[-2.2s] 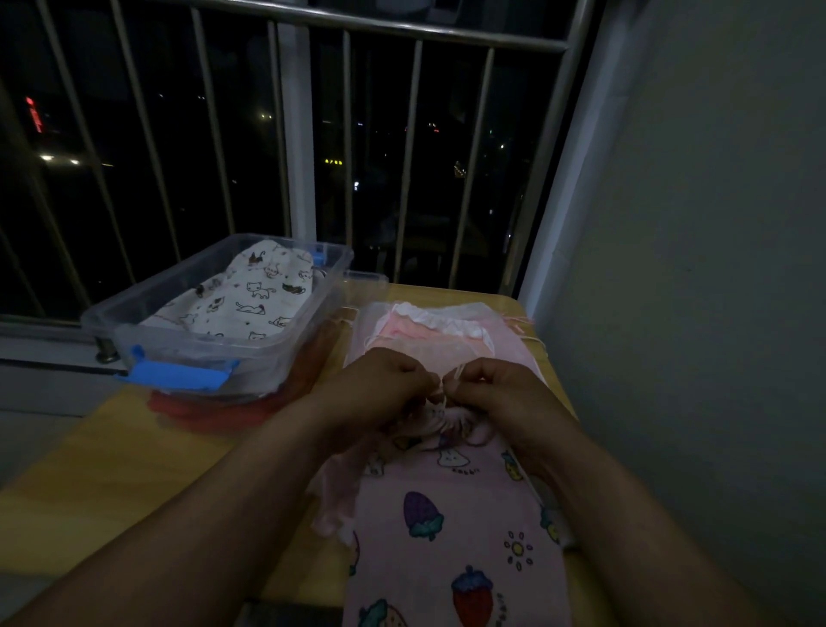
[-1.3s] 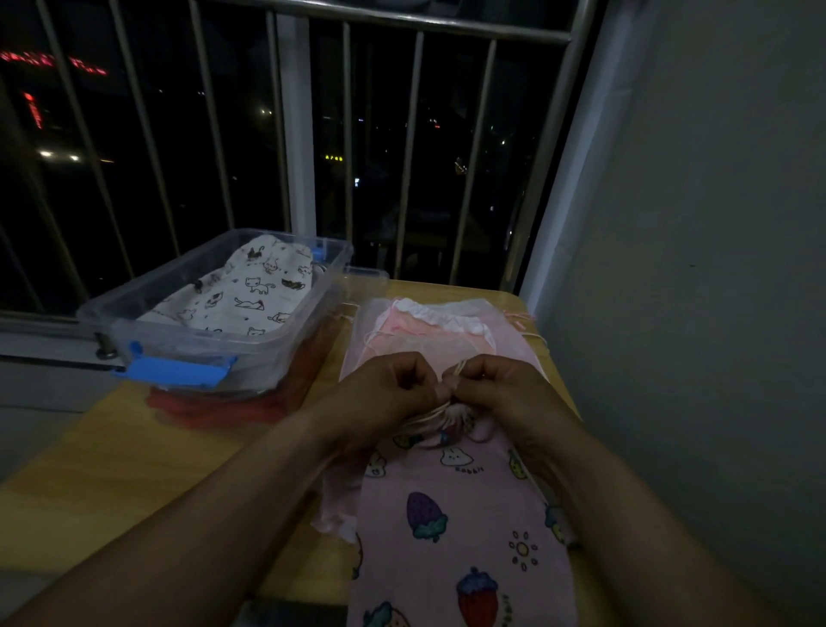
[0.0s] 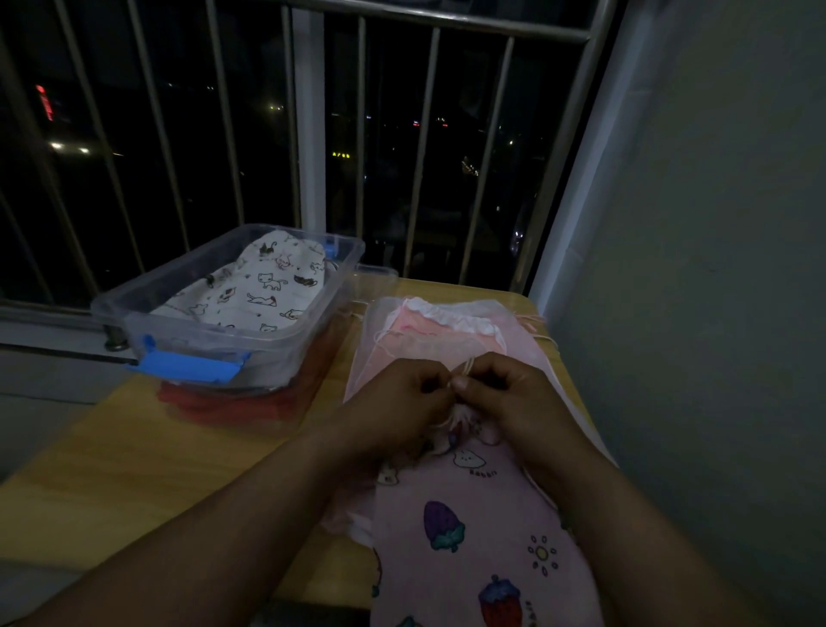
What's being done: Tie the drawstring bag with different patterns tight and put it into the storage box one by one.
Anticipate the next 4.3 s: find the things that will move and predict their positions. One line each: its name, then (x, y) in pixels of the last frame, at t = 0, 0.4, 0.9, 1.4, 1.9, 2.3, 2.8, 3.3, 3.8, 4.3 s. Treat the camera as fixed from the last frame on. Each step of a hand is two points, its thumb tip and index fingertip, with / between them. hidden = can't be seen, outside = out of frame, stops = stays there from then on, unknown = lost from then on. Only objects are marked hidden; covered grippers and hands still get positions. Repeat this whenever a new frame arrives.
pink strawberry-print drawstring bag: (481, 538) (490, 538) (492, 524) (474, 517) (473, 469) (379, 349) (253, 279) (289, 295) (256, 284) (256, 284)
small translucent white drawstring bag: (436, 348) (436, 348) (436, 348) (436, 348) (436, 348) (436, 348) (436, 348) (436, 348) (436, 348) (439, 397)
left hand: (451, 389)/(447, 407) (459, 373)/(435, 396) (429, 386)/(418, 394) (415, 349)/(416, 381) (407, 348)/(435, 357) (302, 224)/(332, 224) (240, 182)/(224, 161) (315, 258)/(302, 224) (435, 327)/(434, 307) (407, 376)/(393, 352)
right hand: (458, 379)/(453, 382) (465, 372)/(460, 379) (485, 379)/(488, 387) (484, 400)/(498, 430) (507, 363)/(481, 362) (434, 255)/(413, 258) (323, 227)/(323, 224) (361, 253)/(357, 270) (515, 363)/(514, 384) (479, 380)/(491, 400)

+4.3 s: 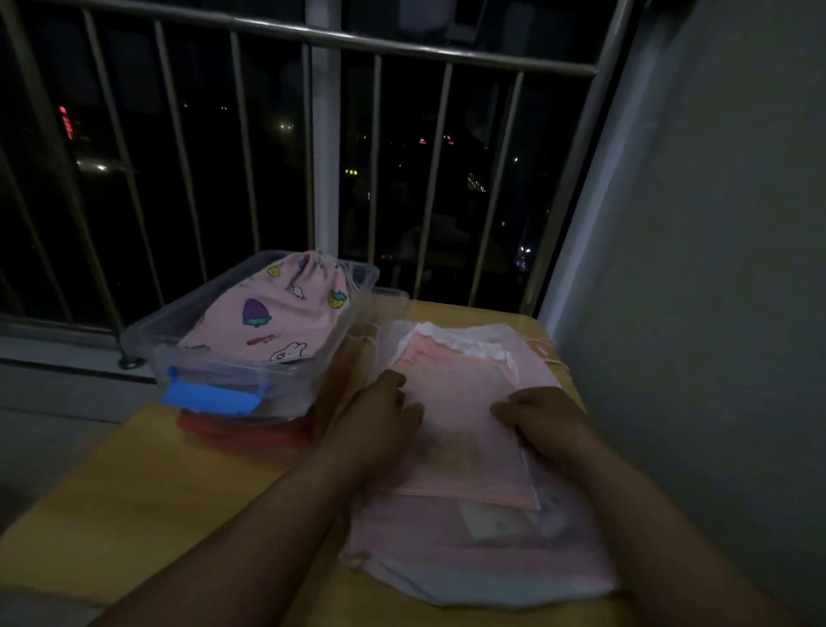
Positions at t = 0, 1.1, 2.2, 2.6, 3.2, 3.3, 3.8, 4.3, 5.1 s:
small translucent white drawstring bag: (454, 427) (480, 494) (479, 493) (475, 507) (472, 558) (473, 555) (480, 554) (457, 565) (466, 549)
left hand: (421, 403)/(407, 378) (436, 408)/(454, 399) (406, 363)/(429, 377) (398, 356)/(415, 379) (473, 383)/(484, 414) (469, 384)/(476, 409) (457, 370)/(471, 391) (459, 343)/(478, 357) (460, 409)/(450, 420)
right hand: (492, 407)/(505, 429) (511, 402)/(492, 400) (526, 384)/(523, 394) (528, 388)/(540, 396) (480, 362)/(475, 367) (482, 366)/(476, 372) (464, 422)/(457, 425) (447, 426)/(441, 441) (464, 429)/(463, 433)

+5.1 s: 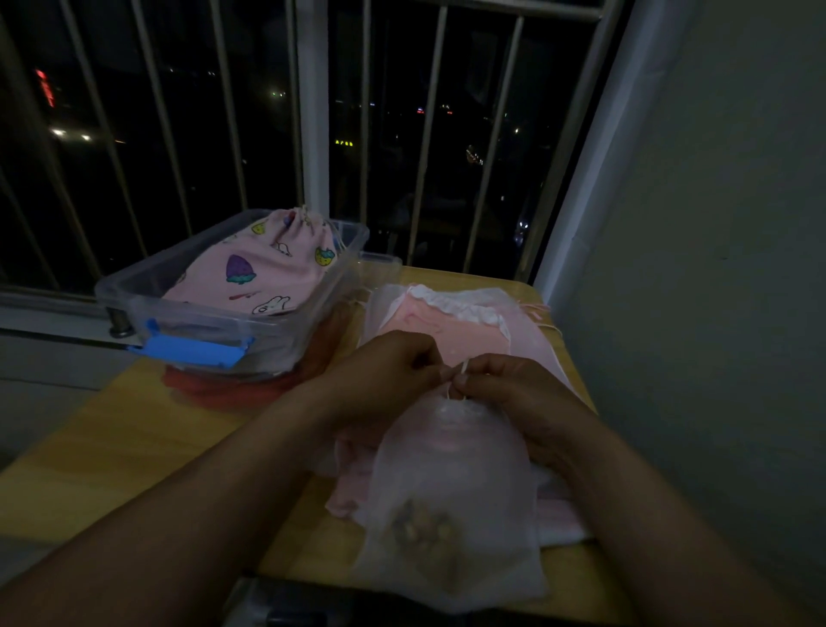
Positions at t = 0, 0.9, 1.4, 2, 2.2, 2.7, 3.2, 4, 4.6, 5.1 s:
small translucent white drawstring bag: (452, 502) (455, 502) (455, 502) (456, 503) (456, 503) (458, 491) (470, 489) (465, 447) (453, 318) (258, 258)
left hand: (449, 368)/(439, 379) (454, 384)/(450, 386) (451, 384)/(448, 393) (458, 373)/(450, 396) (455, 374)/(449, 390) (449, 367)/(436, 386) (436, 372)/(430, 383) (442, 350)/(425, 398) (400, 271)/(426, 269) (225, 192)/(212, 177)
right hand: (452, 387)/(451, 391) (455, 373)/(449, 377) (453, 366)/(452, 369) (452, 364)/(446, 369) (458, 360)/(452, 367) (461, 363)/(457, 369) (469, 348)/(463, 364) (495, 330)/(489, 343) (485, 285)/(478, 304) (313, 214)/(320, 207)

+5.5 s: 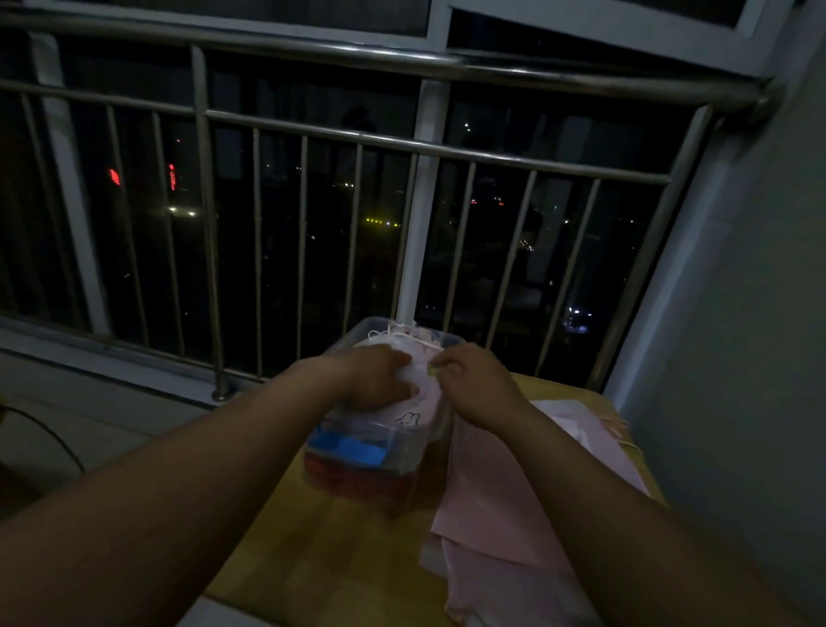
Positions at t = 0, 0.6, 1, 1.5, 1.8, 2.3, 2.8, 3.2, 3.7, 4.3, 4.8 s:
plain pink drawstring bag with white trim: (494, 491) (494, 491) (521, 488) (559, 562) (562, 626) (565, 625) (548, 620) (542, 626) (546, 608) outside outside
left hand: (419, 386)/(411, 353) (530, 390)/(538, 386) (486, 470)/(485, 462) (508, 485)/(496, 437) (509, 505)/(512, 480) (492, 487)/(494, 492) (492, 440)/(488, 440) (510, 451)/(524, 471) (490, 431)/(510, 447) (472, 437)/(478, 443) (561, 469)/(567, 500)
right hand: (445, 370)/(434, 374) (594, 454)/(592, 469) (596, 477)/(592, 479) (613, 517)/(606, 517) (614, 504)/(604, 516) (601, 468)/(591, 480) (606, 483)/(598, 487) (598, 480)/(585, 483) (616, 465)/(593, 457) (620, 473)/(637, 481) (587, 438)/(574, 441)

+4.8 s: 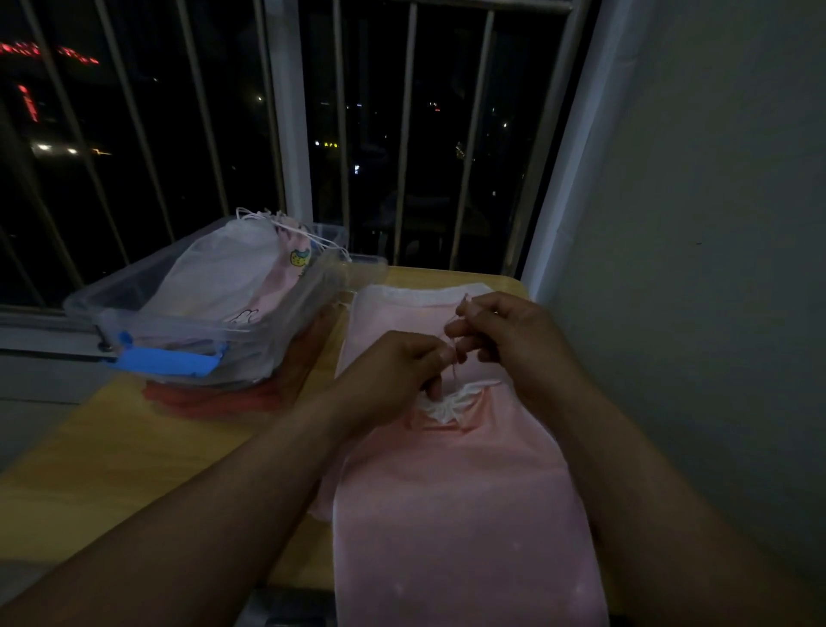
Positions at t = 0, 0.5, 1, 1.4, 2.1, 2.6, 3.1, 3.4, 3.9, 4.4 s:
plain pink drawstring bag with white trim: (462, 515) (449, 523) (448, 520) (435, 529) (434, 524) (435, 521) (429, 522) (433, 522) (446, 529) (455, 518)
left hand: (447, 345)/(453, 376) (426, 327)/(437, 346) (388, 298)/(414, 316) (422, 271)/(453, 273) (427, 371)/(430, 383) (431, 354)/(432, 377) (431, 382)/(437, 385) (444, 380)/(442, 383) (440, 377)/(443, 392) (424, 363)/(415, 374)
right hand: (471, 307)/(458, 314) (441, 377)/(442, 381) (445, 373)/(441, 383) (431, 377)/(425, 390) (439, 372)/(437, 378) (444, 370)/(441, 376) (446, 370)/(446, 369) (448, 369)/(448, 367) (438, 370)/(434, 369) (447, 364)/(448, 368)

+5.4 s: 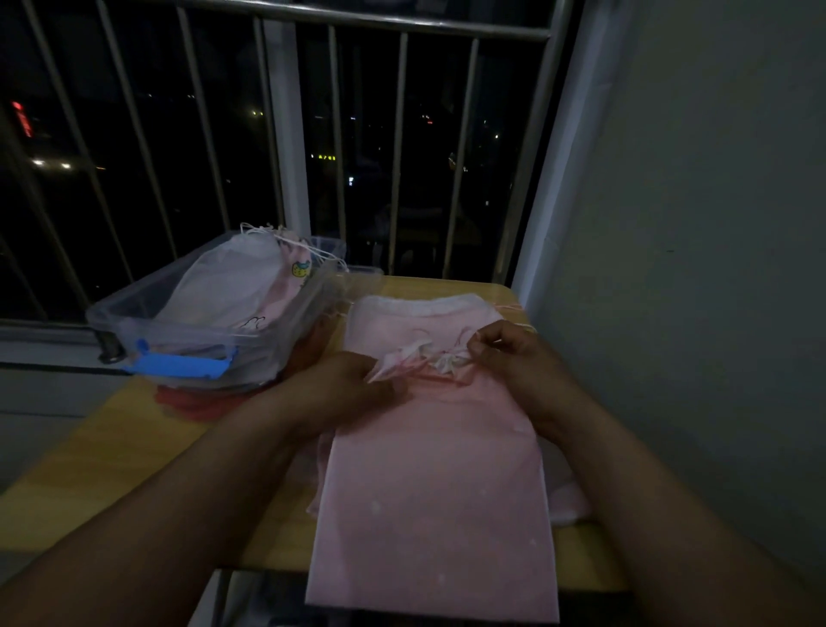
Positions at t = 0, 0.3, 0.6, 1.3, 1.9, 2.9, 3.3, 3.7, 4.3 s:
plain pink drawstring bag with white trim: (436, 476) (436, 425) (446, 392) (437, 391) (440, 364) (269, 279) (268, 281) (239, 281) (239, 281)
left hand: (409, 373)/(393, 399) (381, 344)/(390, 360) (395, 376)/(403, 375) (392, 361)/(408, 368) (397, 368)/(405, 357) (217, 274)/(182, 273) (234, 317)/(228, 309) (324, 258)/(325, 260) (377, 390)/(360, 376)
right hand: (467, 343)/(468, 348) (473, 377)/(469, 380) (486, 373)/(482, 366) (492, 373)/(490, 343) (488, 357)/(488, 352) (236, 257)/(246, 256) (253, 255)/(250, 243) (377, 258)/(372, 250) (502, 382)/(509, 357)

